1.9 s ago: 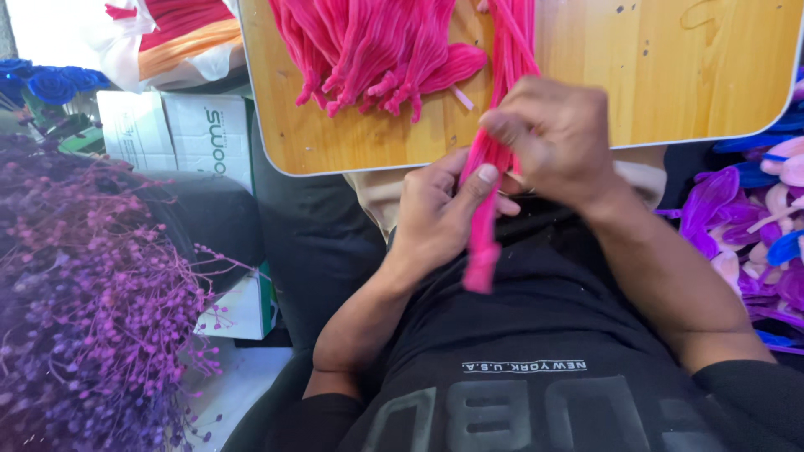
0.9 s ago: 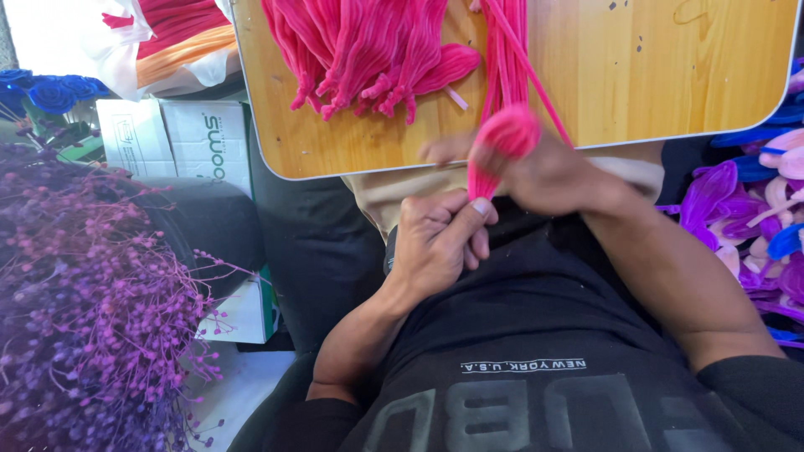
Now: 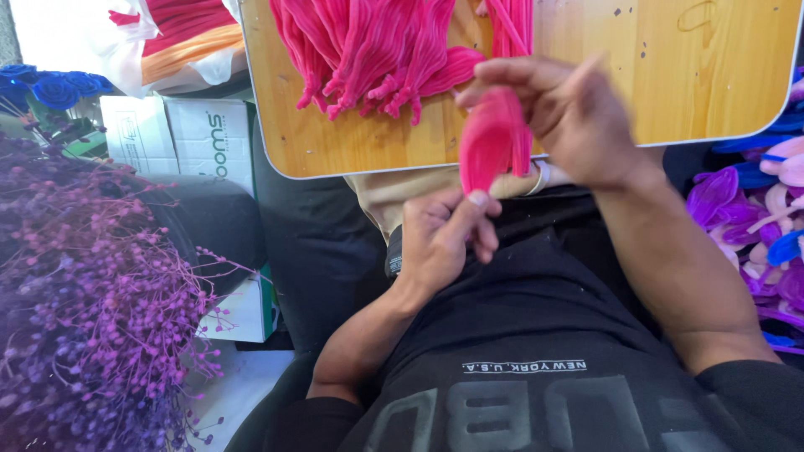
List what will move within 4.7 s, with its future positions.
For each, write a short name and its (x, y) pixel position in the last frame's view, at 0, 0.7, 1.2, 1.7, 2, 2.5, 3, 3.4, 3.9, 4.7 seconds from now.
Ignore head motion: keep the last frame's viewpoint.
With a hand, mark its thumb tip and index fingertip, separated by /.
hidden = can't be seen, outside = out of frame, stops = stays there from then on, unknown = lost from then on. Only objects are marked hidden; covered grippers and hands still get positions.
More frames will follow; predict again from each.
pink pipe-cleaner petal: (487, 141) (499, 200) (501, 210) (494, 187) (486, 181) (483, 182) (454, 157) (470, 144) (482, 164) (480, 173)
left hand: (483, 193)/(497, 213) (463, 144)/(461, 145) (472, 138)/(473, 142) (467, 139)/(463, 152) (464, 136)/(460, 147) (484, 142)/(481, 158) (471, 141)/(473, 153) (468, 149)/(474, 91) (460, 144)/(465, 144) (464, 147)/(465, 155)
right hand: (598, 59)/(481, 74) (478, 171)/(487, 149) (474, 164)/(472, 162) (483, 165)/(484, 148) (477, 168)/(473, 146) (484, 171)/(479, 163) (486, 178)/(489, 157) (501, 168)/(495, 153) (496, 158)/(499, 135) (489, 174)/(493, 150)

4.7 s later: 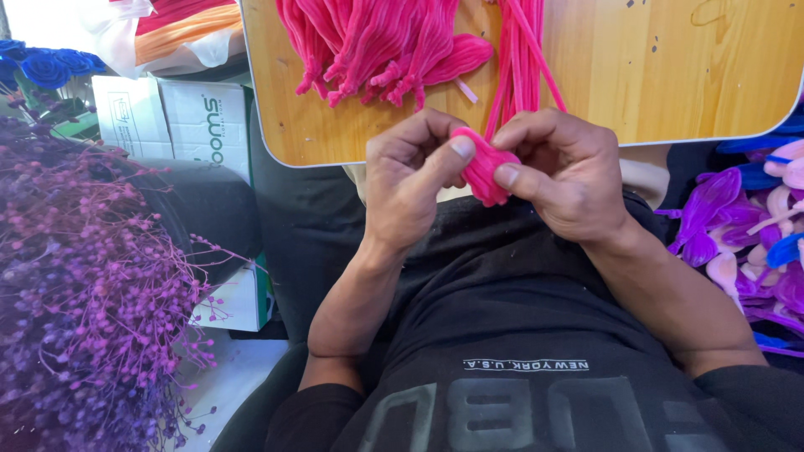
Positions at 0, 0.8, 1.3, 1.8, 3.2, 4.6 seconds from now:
pink pipe-cleaner petal: (484, 167) (464, 161) (463, 153) (449, 132) (528, 104) (521, 152)
left hand: (469, 139)/(469, 148) (483, 150)/(475, 168) (483, 144)/(469, 149) (475, 132)/(463, 131) (490, 150)/(494, 179) (481, 185)/(477, 213)
right hand: (493, 168)/(498, 144) (487, 172)/(491, 175) (496, 166)/(502, 152) (488, 172)/(494, 144) (521, 108)/(514, 145) (577, 35)/(528, 75)

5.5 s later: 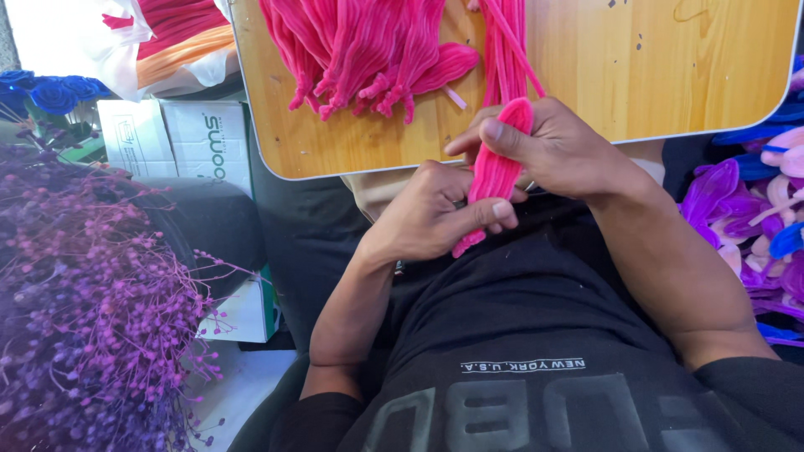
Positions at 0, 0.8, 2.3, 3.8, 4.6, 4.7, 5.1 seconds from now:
pink pipe-cleaner petal: (498, 169) (484, 186) (472, 160) (442, 144) (442, 94) (442, 91) outside
left hand: (508, 204)/(513, 220) (511, 222)/(506, 242) (489, 187)/(495, 199) (416, 102)/(424, 96) (462, 150)/(446, 123) (446, 132)/(450, 135) (365, 27)/outside
right hand: (483, 129)/(449, 151) (464, 153)/(427, 161) (472, 131)/(476, 142) (458, 173)/(464, 193) (489, 101)/(500, 95) (459, 153)/(468, 146) (515, 75)/(526, 41)

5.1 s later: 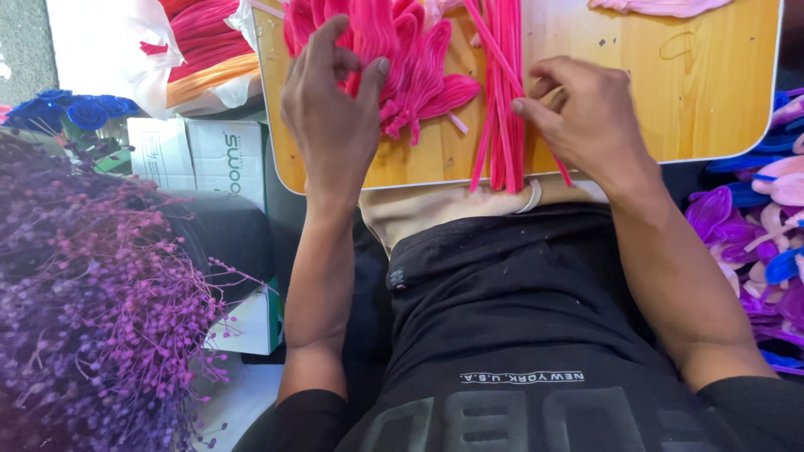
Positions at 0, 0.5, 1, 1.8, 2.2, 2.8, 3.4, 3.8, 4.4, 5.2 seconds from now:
pink pipe-cleaner petal: (372, 35) (377, 59) stops
bunch of pink pipe cleaners: (505, 94) (508, 99) (521, 96) (521, 107) (487, 100) (502, 114) (504, 128) (499, 125) (488, 138) (477, 132)
left hand: (379, 61)/(348, 25) (444, 102)/(437, 90) (521, 114)/(503, 83) (521, 95)/(524, 101) (493, 89)/(502, 91) (498, 123)/(505, 102) (507, 141)/(507, 124) (500, 139)/(501, 124) (501, 148)/(502, 164) (478, 134)/(483, 112)
right hand: (515, 106)/(525, 76) (500, 86)/(512, 89) (525, 68)/(523, 79) (533, 100)/(535, 126) (625, 31)/(613, 56) (544, 88)/(548, 77) (503, 137)/(509, 122) (523, 153)/(513, 98) (481, 140)/(481, 135) (491, 143)/(487, 135)

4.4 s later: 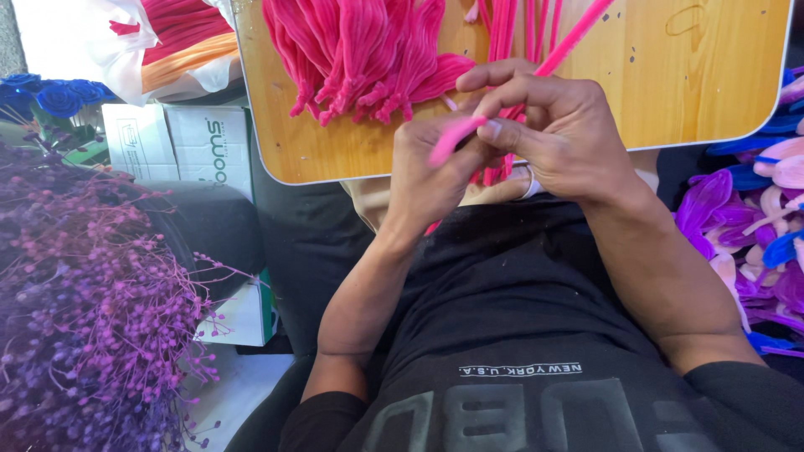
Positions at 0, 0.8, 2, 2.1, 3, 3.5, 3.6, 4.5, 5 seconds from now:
bunch of pink pipe cleaners: (484, 123) (472, 115) (462, 133) (461, 132) (471, 148) (464, 148) (465, 150) stops
left hand: (498, 133)/(499, 150) (473, 118)/(478, 94) (473, 137)/(472, 138) (471, 132)/(473, 132) (476, 150)/(478, 141) (475, 144)/(467, 132) (476, 145)/(470, 127) (487, 153)/(474, 145) (469, 153)/(461, 142)
right hand: (476, 125)/(477, 119) (487, 128)/(483, 119) (486, 136)/(496, 135) (486, 130)/(498, 134) (494, 146)/(502, 148) (473, 176)/(473, 160) (478, 153)/(473, 151) (470, 157)/(487, 154) (484, 152)/(486, 141)

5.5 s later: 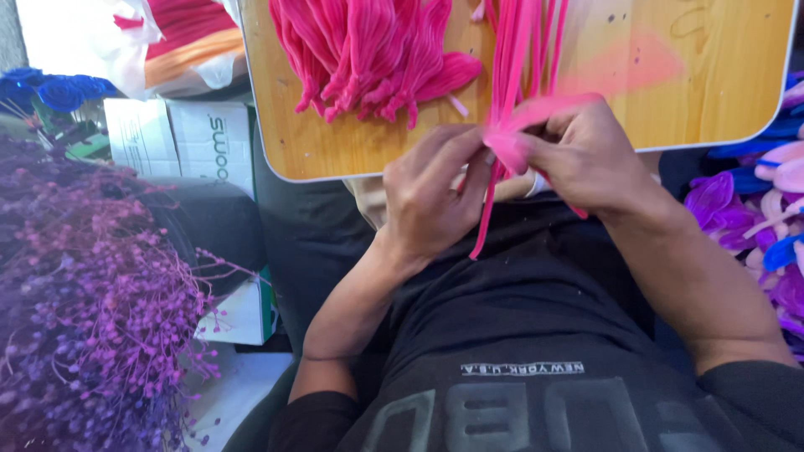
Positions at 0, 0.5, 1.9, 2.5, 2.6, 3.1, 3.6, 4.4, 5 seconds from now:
bunch of pink pipe cleaners: (498, 141) (478, 128) (489, 165) (479, 178) (478, 170) (473, 132) (467, 133) (467, 139) (478, 143)
left hand: (485, 144)/(489, 135) (481, 131)/(473, 122) (410, 167)/(403, 187) (465, 186)/(461, 186) (464, 177)/(458, 181) (468, 119)/(480, 120) (472, 141)/(467, 126) (455, 145)/(448, 150) (474, 133)/(471, 128)
right hand: (495, 141)/(492, 142) (486, 130)/(490, 142) (513, 174)/(527, 182) (497, 184)/(500, 188) (495, 178)/(499, 186) (459, 153)/(461, 184) (465, 148)/(469, 157) (477, 154)/(491, 169) (456, 166)/(454, 178)

